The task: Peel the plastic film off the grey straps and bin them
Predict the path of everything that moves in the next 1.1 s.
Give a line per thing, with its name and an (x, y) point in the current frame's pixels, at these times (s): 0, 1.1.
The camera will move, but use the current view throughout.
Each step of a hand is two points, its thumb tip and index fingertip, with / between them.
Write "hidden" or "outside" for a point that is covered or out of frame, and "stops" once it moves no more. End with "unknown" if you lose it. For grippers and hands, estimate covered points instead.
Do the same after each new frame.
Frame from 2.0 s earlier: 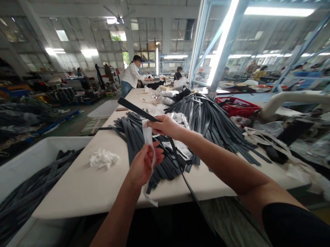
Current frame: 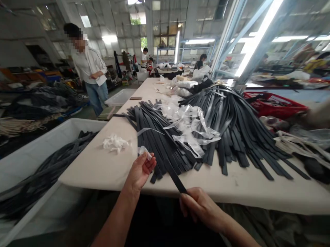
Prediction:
clear plastic film sleeve: (142, 143) (146, 137)
left hand: (148, 151)/(146, 155) (160, 159)/(156, 161)
right hand: (179, 195)/(185, 216) (175, 197)/(178, 213)

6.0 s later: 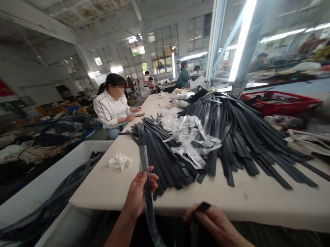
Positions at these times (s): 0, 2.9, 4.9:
right hand: (193, 202)/(184, 211) (127, 152)/(124, 142) (185, 218)/(191, 221)

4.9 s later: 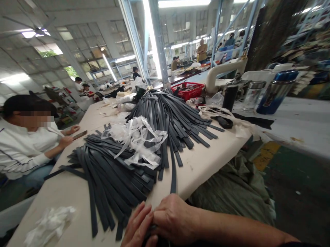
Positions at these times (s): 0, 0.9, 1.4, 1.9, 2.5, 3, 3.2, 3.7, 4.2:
long dark grey strap: (173, 182) (187, 180) (205, 195) (154, 202) (134, 188) (125, 156) (120, 160) (116, 161) (122, 158)
clear plastic film sleeve: hidden hidden (140, 151) (135, 171) (104, 195) (93, 197) (82, 212) (78, 199) (72, 207)
left hand: (150, 233)/(150, 215) (114, 194)/(117, 192) (130, 154)/(130, 157) (122, 181)/(122, 182) (106, 192)/(105, 190) (101, 217)/(103, 215) (87, 226)/(93, 215) (78, 209)/(85, 208) (57, 239)/outside
right hand: (151, 234)/(158, 231) (177, 203)/(181, 210) (213, 210)/(222, 236) (135, 181)/(126, 191) (96, 174)/(96, 179) (88, 136)/(84, 143) (86, 141)/(83, 147) (78, 150)/(82, 153) (92, 144)/(92, 148)

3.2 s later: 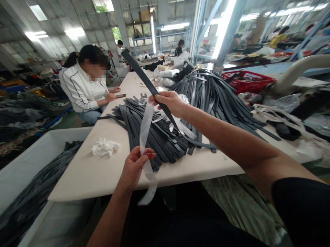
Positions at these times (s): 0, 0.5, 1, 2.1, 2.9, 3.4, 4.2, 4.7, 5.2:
long dark grey strap: (173, 122) (169, 122) (171, 122) (181, 133) (212, 206) (199, 201) stops
clear plastic film sleeve: (143, 145) (139, 137) (133, 140) (146, 142) (151, 134) (151, 134) (140, 137) (139, 151) (139, 150)
left hand: (147, 155)/(147, 152) (140, 143)/(140, 145) (126, 154)/(125, 161) (148, 164)/(149, 167) (153, 154)/(152, 158) (153, 155)/(152, 159) (168, 176)/(167, 174) (177, 186)/(178, 185) (180, 188)/(181, 186)
right hand: (152, 96)/(150, 101) (145, 101)/(145, 106) (151, 101)/(151, 105) (155, 122)/(157, 124) (198, 204)/(208, 215) (194, 202)/(200, 214) (191, 205)/(192, 215) (194, 204)/(197, 215) (198, 203)/(200, 215)

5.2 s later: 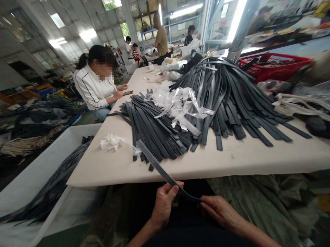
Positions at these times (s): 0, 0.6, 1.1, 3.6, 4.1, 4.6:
long dark grey strap: (196, 200) (180, 182) (178, 175) hidden (175, 186) (148, 199)
clear plastic film sleeve: (139, 145) (133, 121) (105, 96) hidden (150, 157) (136, 159)
left hand: (178, 184)/(181, 183) (137, 124)/(140, 128) (151, 144)/(152, 141) unknown
right hand: (197, 201)/(201, 213) (182, 188)/(175, 189) (186, 185)/(181, 185) unknown

